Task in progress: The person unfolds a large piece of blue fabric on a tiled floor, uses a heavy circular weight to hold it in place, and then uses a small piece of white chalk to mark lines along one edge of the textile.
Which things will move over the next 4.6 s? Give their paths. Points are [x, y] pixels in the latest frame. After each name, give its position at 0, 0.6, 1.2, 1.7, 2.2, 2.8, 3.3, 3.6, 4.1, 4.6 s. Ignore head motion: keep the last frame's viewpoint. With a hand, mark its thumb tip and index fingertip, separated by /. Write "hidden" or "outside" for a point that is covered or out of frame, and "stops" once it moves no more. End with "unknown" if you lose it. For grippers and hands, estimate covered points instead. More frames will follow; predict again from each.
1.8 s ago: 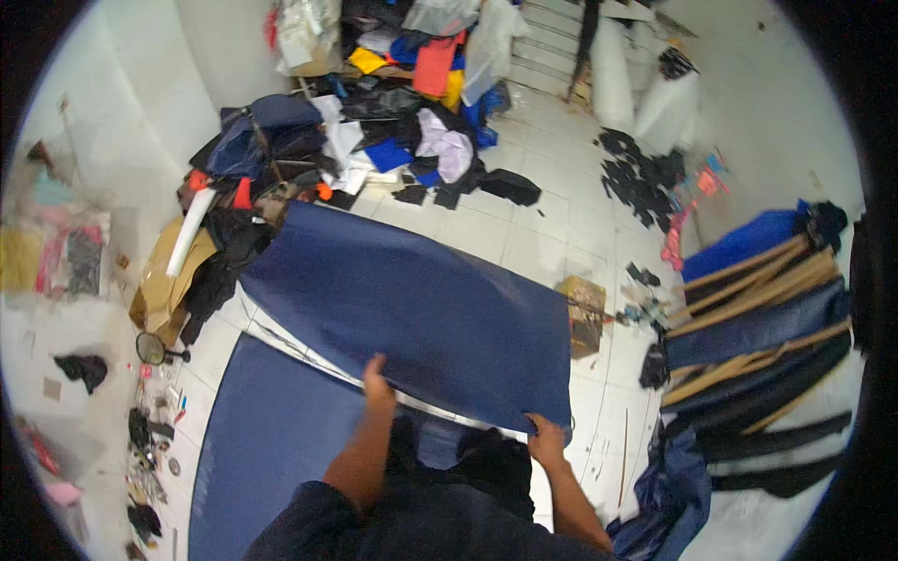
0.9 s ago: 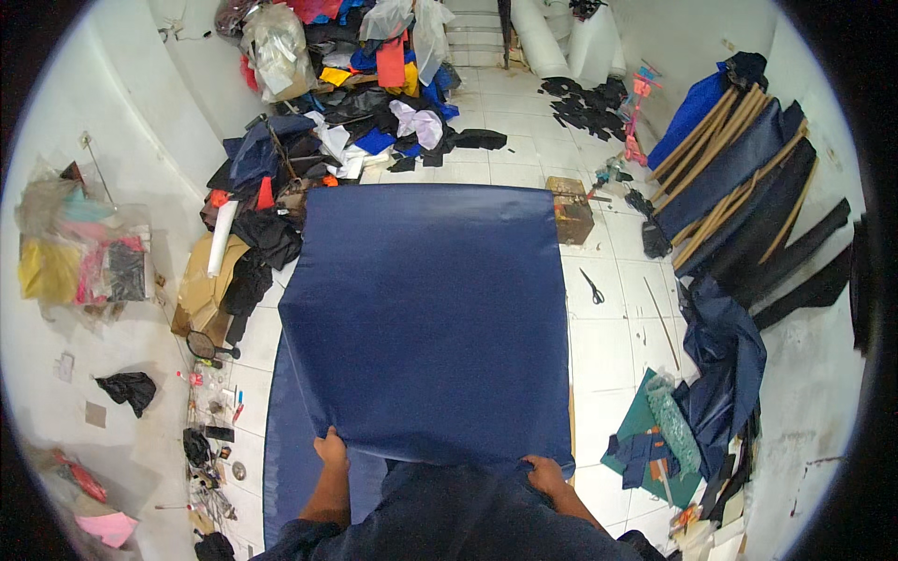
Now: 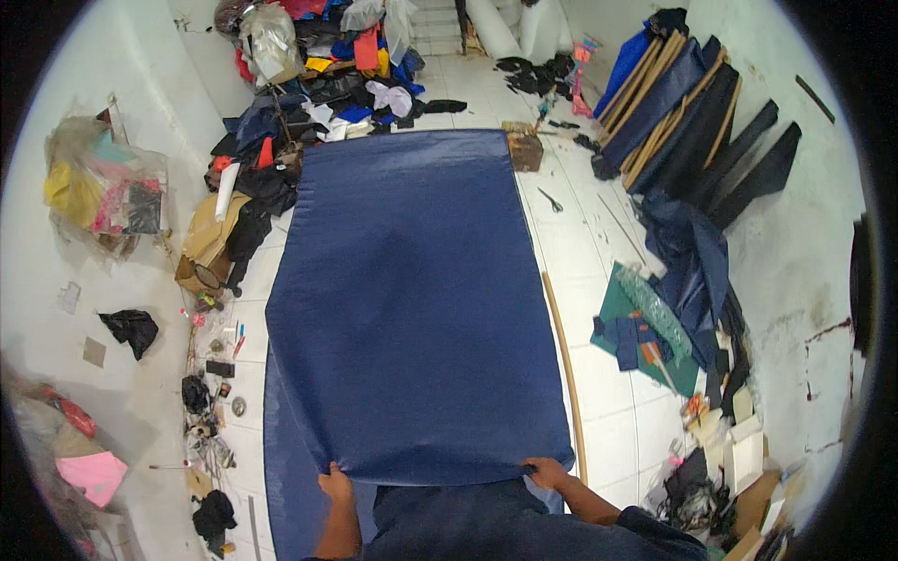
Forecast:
large navy blue fabric sheet: [418, 309] [379, 437] [350, 522] [365, 534] outside outside outside outside outside outside
left hand: [330, 464]/[327, 466] [339, 556]/[339, 556] outside outside outside outside outside outside outside outside
right hand: [525, 475]/[518, 464] [529, 556]/[525, 543] outside/[447, 560] outside outside outside outside outside outside outside

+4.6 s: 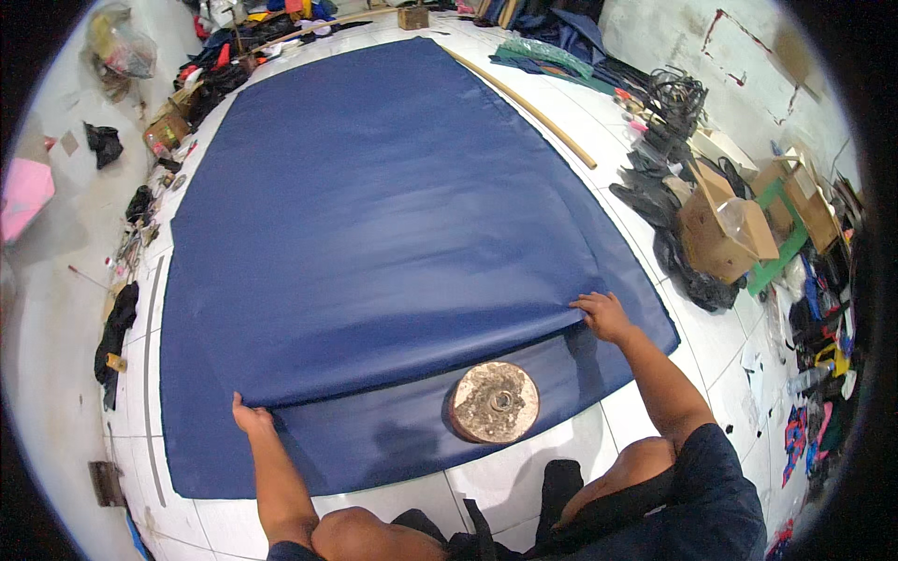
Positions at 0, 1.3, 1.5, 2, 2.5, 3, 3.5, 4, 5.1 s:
large navy blue fabric sheet: [379, 210] [372, 235] [363, 237] [359, 242] [350, 256] [392, 259] [432, 279] [439, 272] [479, 265]
round red can weight: [494, 403] [494, 403] [494, 403] [494, 403] [494, 403] [501, 405] [513, 451] [523, 494] [523, 494]
left hand: [231, 389]/[239, 387] [246, 420]/[232, 419] [246, 437]/[248, 428] [230, 426]/[218, 431] [181, 425]/[172, 421] [261, 443]/[277, 448] [309, 433]/[314, 440] [299, 437]/[307, 440] [300, 470]/[292, 468]
right hand: [587, 319]/[571, 303] [653, 308]/[650, 288] [659, 312]/[653, 294] [667, 311]/[663, 296] [656, 327]/[656, 300] [527, 406]/[525, 364] [508, 469]/[512, 451] [521, 450]/[530, 432] [672, 341]/[676, 354]

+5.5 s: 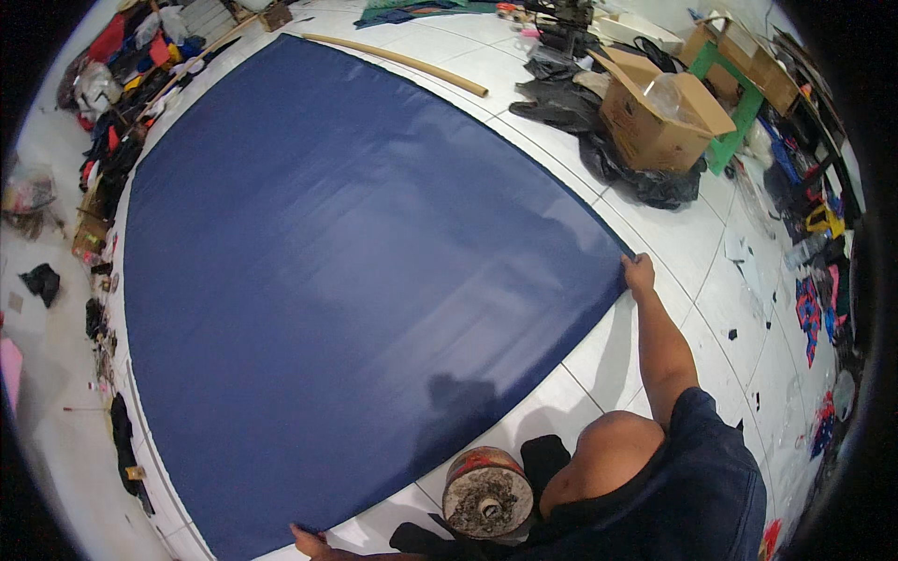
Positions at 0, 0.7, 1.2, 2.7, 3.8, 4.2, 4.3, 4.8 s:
large navy blue fabric sheet: [337, 266] [327, 281] [298, 356] [324, 339] [324, 295] [344, 241] [332, 246] [414, 233]
round red can weight: [487, 495] [487, 495] [487, 495] [440, 465] [404, 422] [382, 423] [375, 418] [375, 418]
left hand: [284, 521]/[300, 526] [291, 527]/[301, 531] [300, 530]/[293, 537] [332, 492]/[303, 484] [331, 488]/[302, 478] [304, 484]/[284, 475] [277, 468]/[264, 460] [385, 360]/[389, 336]
right hand: [619, 255]/[630, 262] [636, 256]/[641, 262] [595, 266]/[614, 249] [443, 493]/[439, 469] [403, 450]/[400, 427] [397, 425]/[387, 388] [443, 367]/[436, 333] [599, 263]/[608, 252]

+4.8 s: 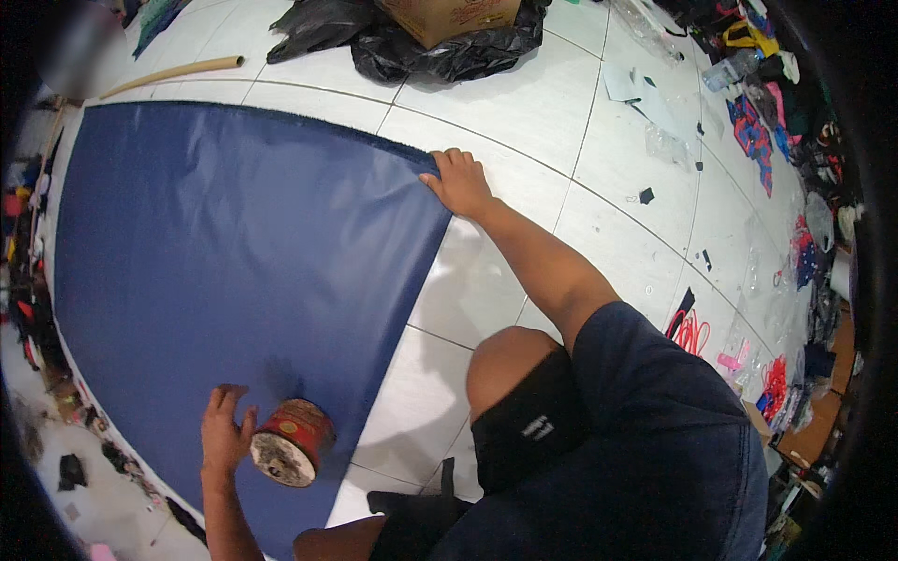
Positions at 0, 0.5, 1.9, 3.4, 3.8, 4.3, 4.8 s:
large navy blue fabric sheet: [217, 273] [195, 235] [198, 243] [184, 212] [184, 181] [210, 165] [189, 171]
left hand: [246, 411]/[238, 391] [184, 373]/[174, 353] [290, 445]/[273, 443] [269, 286]/[256, 270] [367, 194]/[352, 153] [367, 189]/[354, 150] [354, 157]/[349, 135]
right hand: [423, 179]/[434, 155] [422, 181]/[431, 163] [424, 187]/[434, 158] [532, 219]/[544, 195] [504, 158]/[520, 147] [420, 195]/[449, 177] [332, 255]/[360, 225]

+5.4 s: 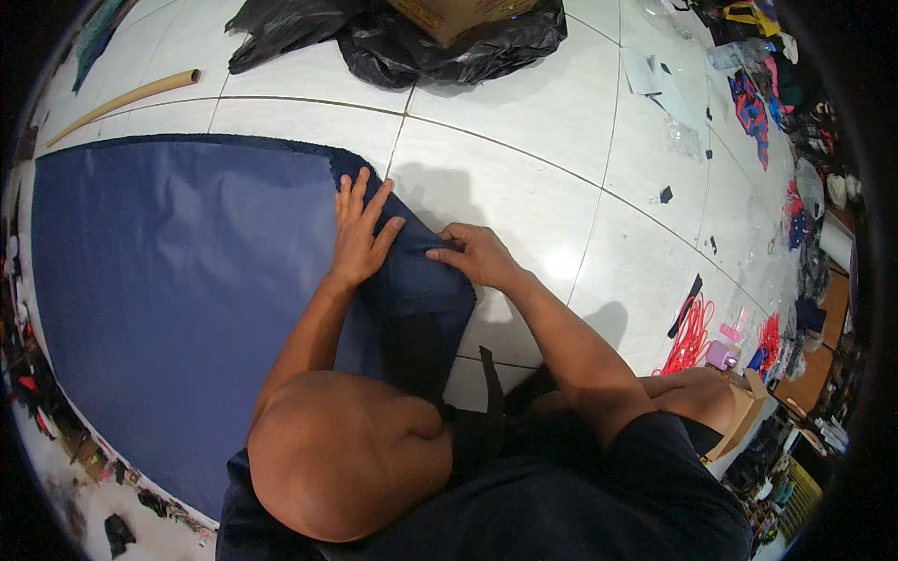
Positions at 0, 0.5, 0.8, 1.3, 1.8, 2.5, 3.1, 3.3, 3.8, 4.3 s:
left hand: [398, 218]/[389, 182] [404, 218]/[394, 182] [403, 218]/[393, 180] [404, 219]/[394, 182] [405, 218]/[393, 180] [402, 217]/[397, 186] [424, 215]/[418, 187] [416, 226]/[426, 188] [408, 223]/[418, 205] [410, 218]/[416, 207]
right hand: [430, 256]/[440, 247] [426, 262]/[433, 233] [442, 236]/[447, 222] [423, 274]/[433, 238] [464, 211]/[468, 223] [477, 217]/[490, 199] [475, 227]/[478, 214] [459, 243]/[474, 232] [469, 237]/[474, 241] [479, 218]/[498, 224]

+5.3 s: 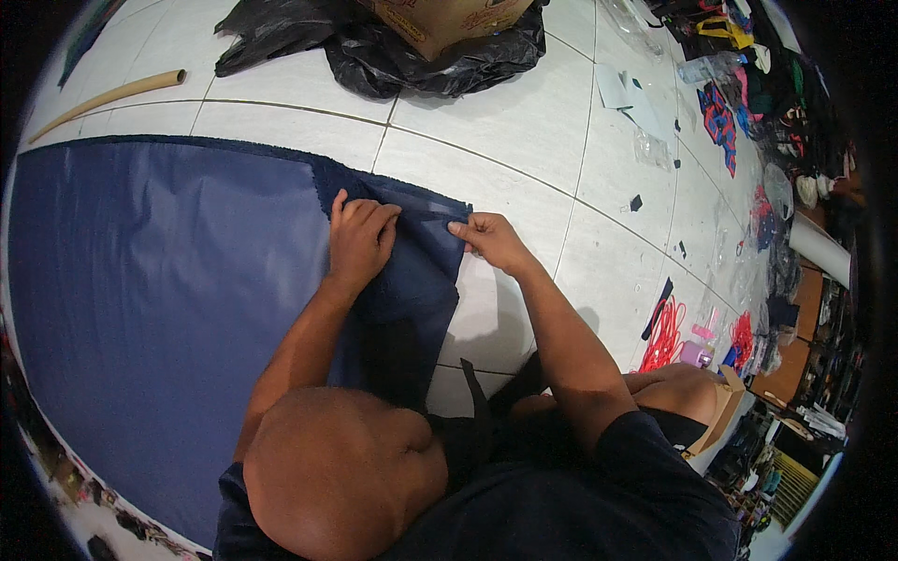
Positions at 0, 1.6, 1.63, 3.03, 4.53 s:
left hand: [391, 220]/[397, 207] [393, 238]/[383, 199] [392, 237]/[383, 198] [388, 233]/[377, 194] unknown
right hand: [446, 232]/[467, 245] [423, 263]/[437, 261] [424, 259]/[439, 261] [434, 242]/[445, 245] [409, 280]/[417, 249]

